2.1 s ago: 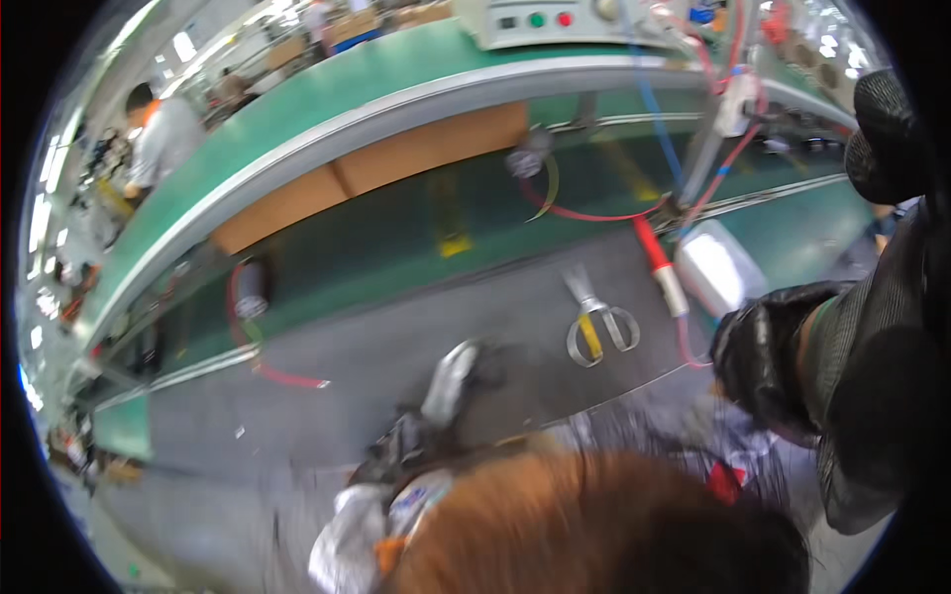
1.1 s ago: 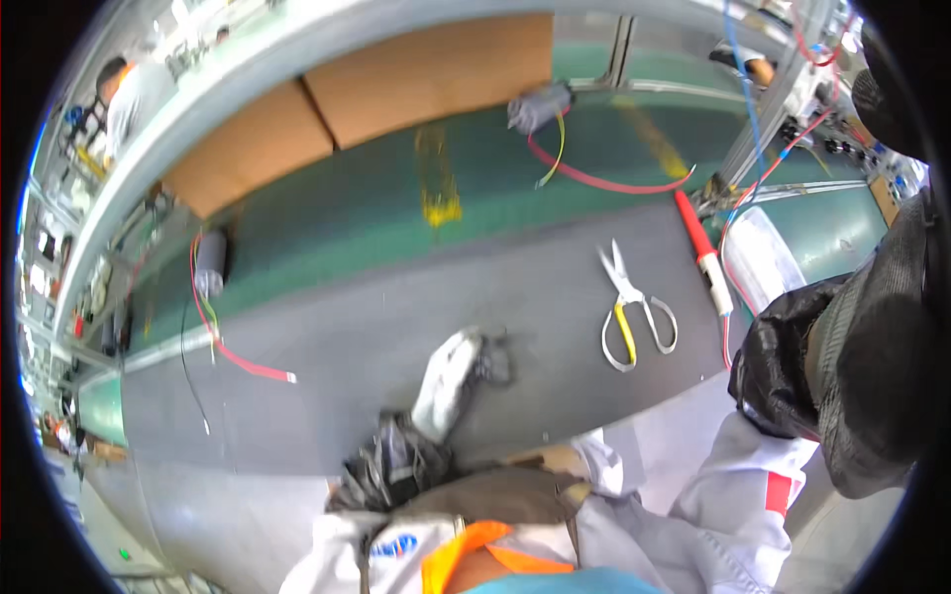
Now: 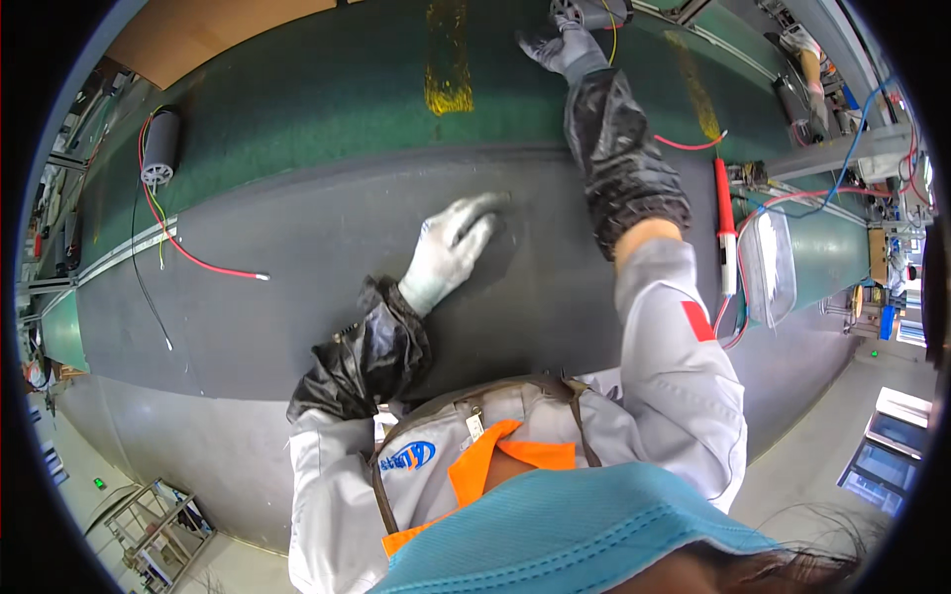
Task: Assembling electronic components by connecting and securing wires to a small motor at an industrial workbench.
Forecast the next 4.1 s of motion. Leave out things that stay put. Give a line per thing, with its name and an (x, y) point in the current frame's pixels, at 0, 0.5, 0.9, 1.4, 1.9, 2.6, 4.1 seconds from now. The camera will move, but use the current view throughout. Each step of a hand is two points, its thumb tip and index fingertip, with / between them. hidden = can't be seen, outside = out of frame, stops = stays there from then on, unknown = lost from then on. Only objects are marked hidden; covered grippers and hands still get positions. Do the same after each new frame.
grey cylindrical motor with wires: (591, 12) (642, 23) (647, 42) (556, 145) (468, 347) (488, 365) (471, 318)
left hand: (483, 219)/(495, 199) (494, 224)/(506, 203) (485, 218)/(496, 198) (479, 205)/(466, 160) (433, 270)/(413, 224) (388, 297)/(413, 289) (414, 260)/(408, 247)
right hand: (551, 17)/(538, 17) (600, 51)/(599, 48) (635, 66)/(642, 71) (564, 187)/(563, 194) (504, 376)/(503, 387) (513, 299)/(518, 265) (752, 219)/(747, 204)

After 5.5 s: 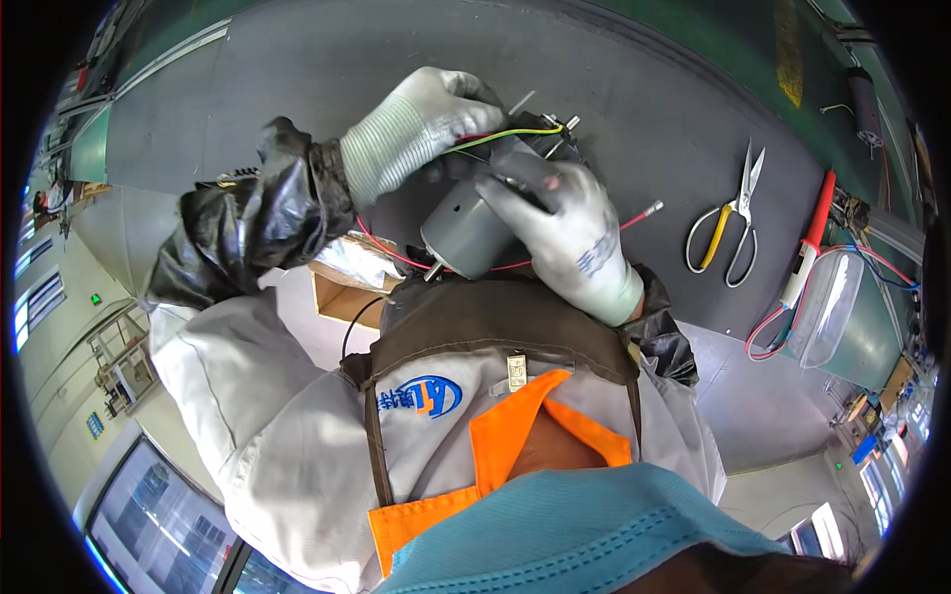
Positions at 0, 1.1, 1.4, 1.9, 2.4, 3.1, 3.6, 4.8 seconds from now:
grey cylindrical motor with wires: (480, 217) (537, 239) (554, 225) (564, 239) (538, 263) (539, 233) (529, 244) (625, 81)
scissors with yellow handle grip: (739, 209) (739, 209) (739, 209) (739, 209) (739, 209) (704, 304) (645, 240) (737, 227)
white zip tie: (520, 105) (597, 183) (600, 163) (631, 143) (632, 133) (632, 119) (626, 126) hidden
left hand: (505, 113)/(493, 129) (576, 168)/(590, 148) (556, 167)/(576, 123) (572, 187)/(583, 167) (542, 205)/(575, 182) (633, 115)/(635, 131) (610, 124)/(635, 106) (609, 68)/(587, 17)
right hand: (520, 218)/(495, 187) (612, 158)/(601, 133) (633, 164)/(627, 158) (690, 123)/(663, 113) (629, 95)/(597, 100) (683, 343)/(720, 309) (625, 281)/(653, 210) (661, 94)/(644, 85)

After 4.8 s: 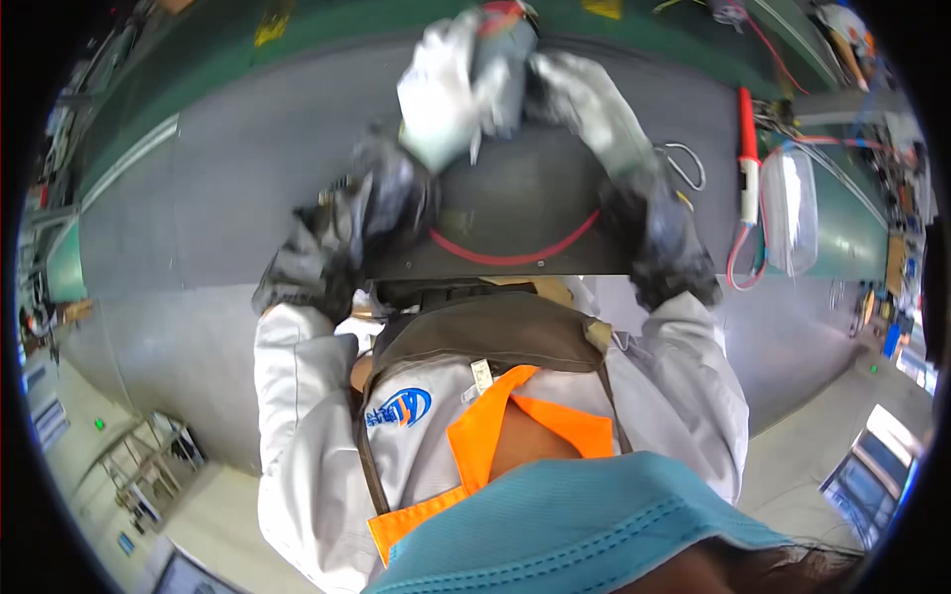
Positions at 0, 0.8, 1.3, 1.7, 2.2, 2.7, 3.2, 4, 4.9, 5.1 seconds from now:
grey cylindrical motor with wires: (502, 67) outside stops
grey cylindrical motor with wires: (728, 9) (728, 9) (728, 9) (728, 9) (728, 9) (728, 9) (728, 9) (728, 9) outside outside
red and white test probe: (747, 153) (747, 153) (747, 153) (747, 153) (747, 153) (667, 64) (582, 43) (764, 172) stops
blue test lead with alligator clip: hidden (718, 88) (613, 186) (575, 180) (621, 159) (640, 181) (640, 185) (676, 244) (813, 117) (813, 117)
left hand: (487, 62)/(458, 28) (409, 295)/(418, 292) (463, 104)/(492, 97) (475, 108)/(509, 104) (487, 124)/(524, 121) (518, 132)/(539, 142) (519, 141)/(548, 146) (418, 113)/(435, 136) (660, 159)/(673, 139) (635, 64)/(638, 49)
right hand: (535, 65)/(524, 65) (671, 108)/(665, 109) (565, 178)/(548, 143) (541, 160)/(543, 100) (608, 158)/(619, 100) (688, 101)/(692, 77) (613, 62)/(604, 39) (636, 255)/(611, 228) outside outside

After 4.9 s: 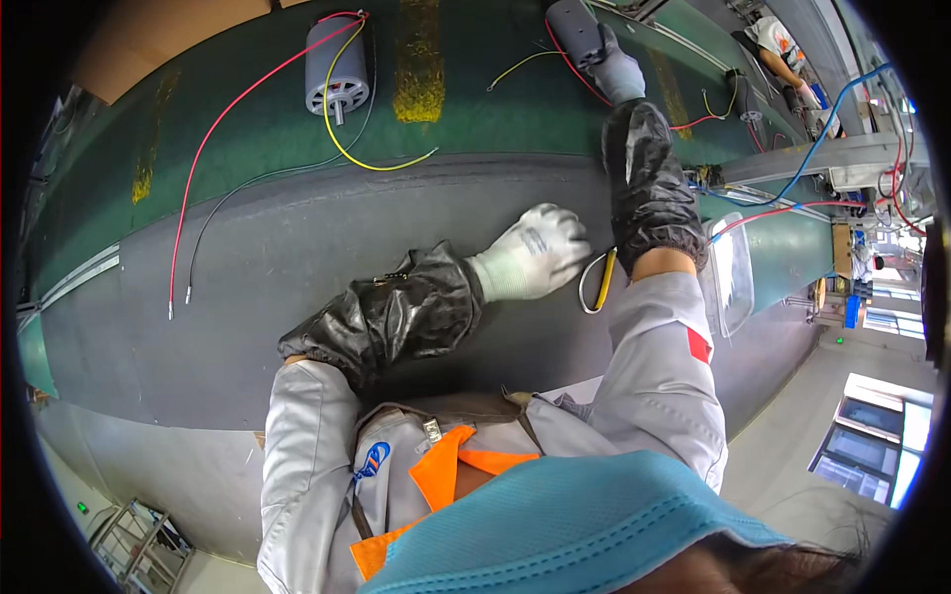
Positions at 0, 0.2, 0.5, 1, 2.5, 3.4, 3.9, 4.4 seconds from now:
grey cylindrical motor with wires: (575, 30) (566, 38) (513, 193) (425, 345) (447, 339) (452, 331) (468, 365) (459, 353)
left hand: (569, 265)/(582, 244) (542, 175)/(548, 153) (459, 180)/(471, 174) (386, 346)/(395, 334) (422, 279)/(414, 258) (439, 276)/(407, 285) (447, 290)/(417, 319) (436, 269)/(415, 277)
right hand: (590, 67)/(606, 28) (568, 67)/(586, 44) (556, 252)/(558, 187) (477, 299)/(441, 276) (710, 208)/(713, 206) (614, 250)/(608, 234) (503, 350)/(490, 325) (490, 345)/(465, 340)

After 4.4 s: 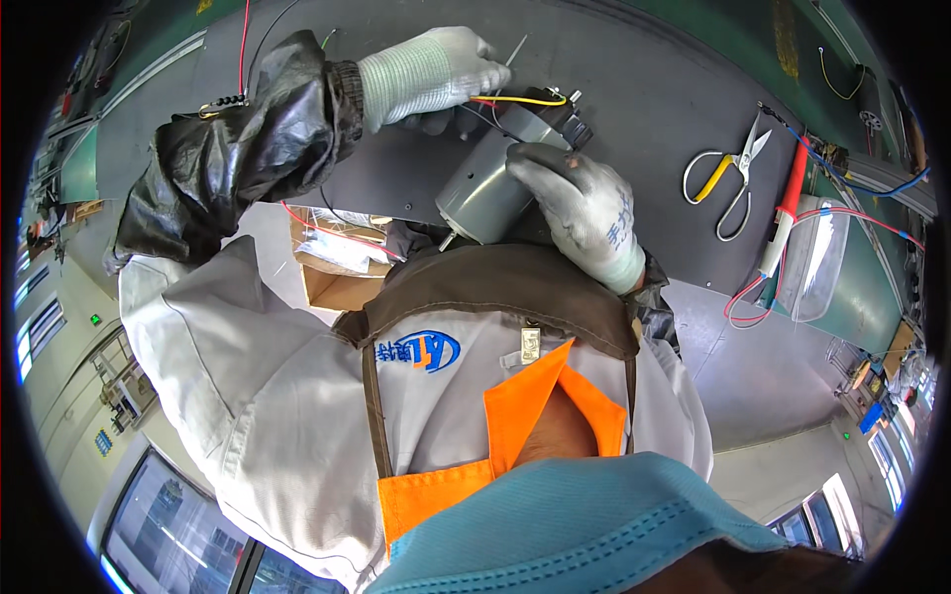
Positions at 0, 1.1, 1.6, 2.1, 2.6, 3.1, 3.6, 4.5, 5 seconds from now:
grey cylindrical motor with wires: (502, 175) (554, 179) (585, 171) (597, 183) (566, 217) (570, 191) (542, 190) (550, 180) hidden
scissors with yellow handle grip: (740, 165) (740, 165) (740, 165) (740, 165) (740, 165) (719, 181) (688, 226) (717, 205) (717, 205)
white zip tie: hidden (582, 133) (598, 131) (615, 105) (624, 144) (655, 127) (608, 94) hidden hidden
left hand: (509, 82)/(484, 94) (568, 116)/(568, 104) (562, 130)/(582, 96) (582, 149)/(587, 134) (547, 178)/(584, 162) (606, 139)/(614, 126) (591, 46)/(624, 71) (501, 229)/(530, 145) outside
right hand: (545, 191)/(515, 167) (593, 115)/(581, 83) (627, 134)/(624, 128) (660, 86)/(648, 84) (640, 90)/(625, 87) (686, 228)/(711, 197) (665, 251)/(685, 206) (583, 224)/(578, 217) (653, 71)/(646, 51)

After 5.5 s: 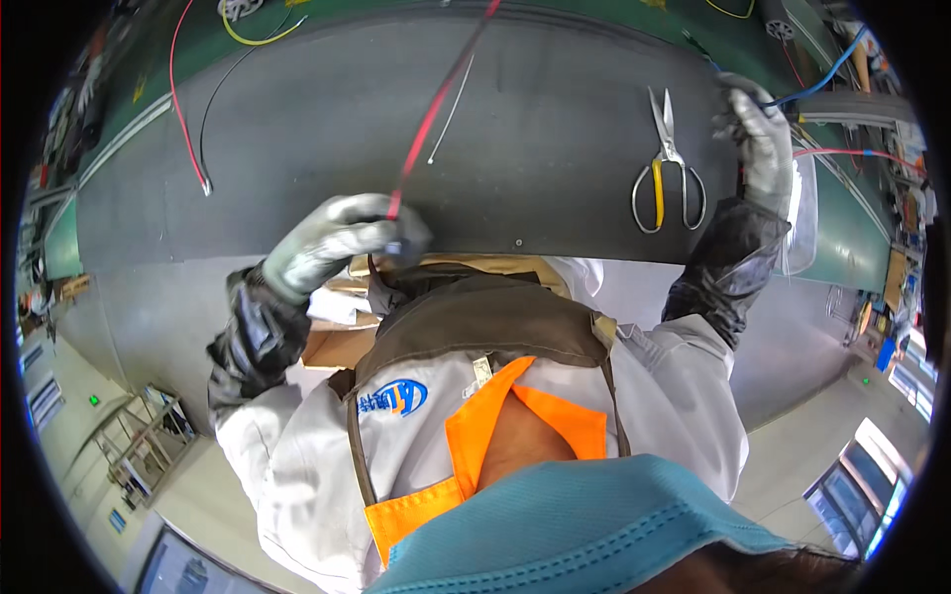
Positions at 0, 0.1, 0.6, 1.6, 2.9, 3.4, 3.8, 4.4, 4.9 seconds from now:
red and white test probe: (751, 158) (751, 158) (751, 158) (751, 158) (671, 50) (755, 160) (755, 160) (755, 160) hidden
blue test lead with alligator clip: (765, 102) (646, 121) (663, 219) (632, 168) (639, 199) (634, 262) (738, 140) stops
white zip tie: (452, 108) (452, 108) (452, 108) (452, 108) (452, 108) (452, 108) (452, 108) (648, 109) (673, 139)
left hand: (395, 228)/(416, 232) (443, 238)/(457, 237) (549, 92)/(576, 94) (514, 96)/(541, 99) (522, 142)/(552, 127) (560, 123)/(588, 146) (222, 61)/(196, 63) (627, 142)/(624, 139) (566, 29)/(574, 12)
right hand: (738, 101)/(729, 86) (654, 138)/(639, 131) (621, 168)/(630, 103) (629, 163)/(651, 105) (703, 77)/(699, 70) (619, 295)/(608, 248) (682, 201)/(695, 178) (693, 96)/(697, 78) outside/(759, 7)

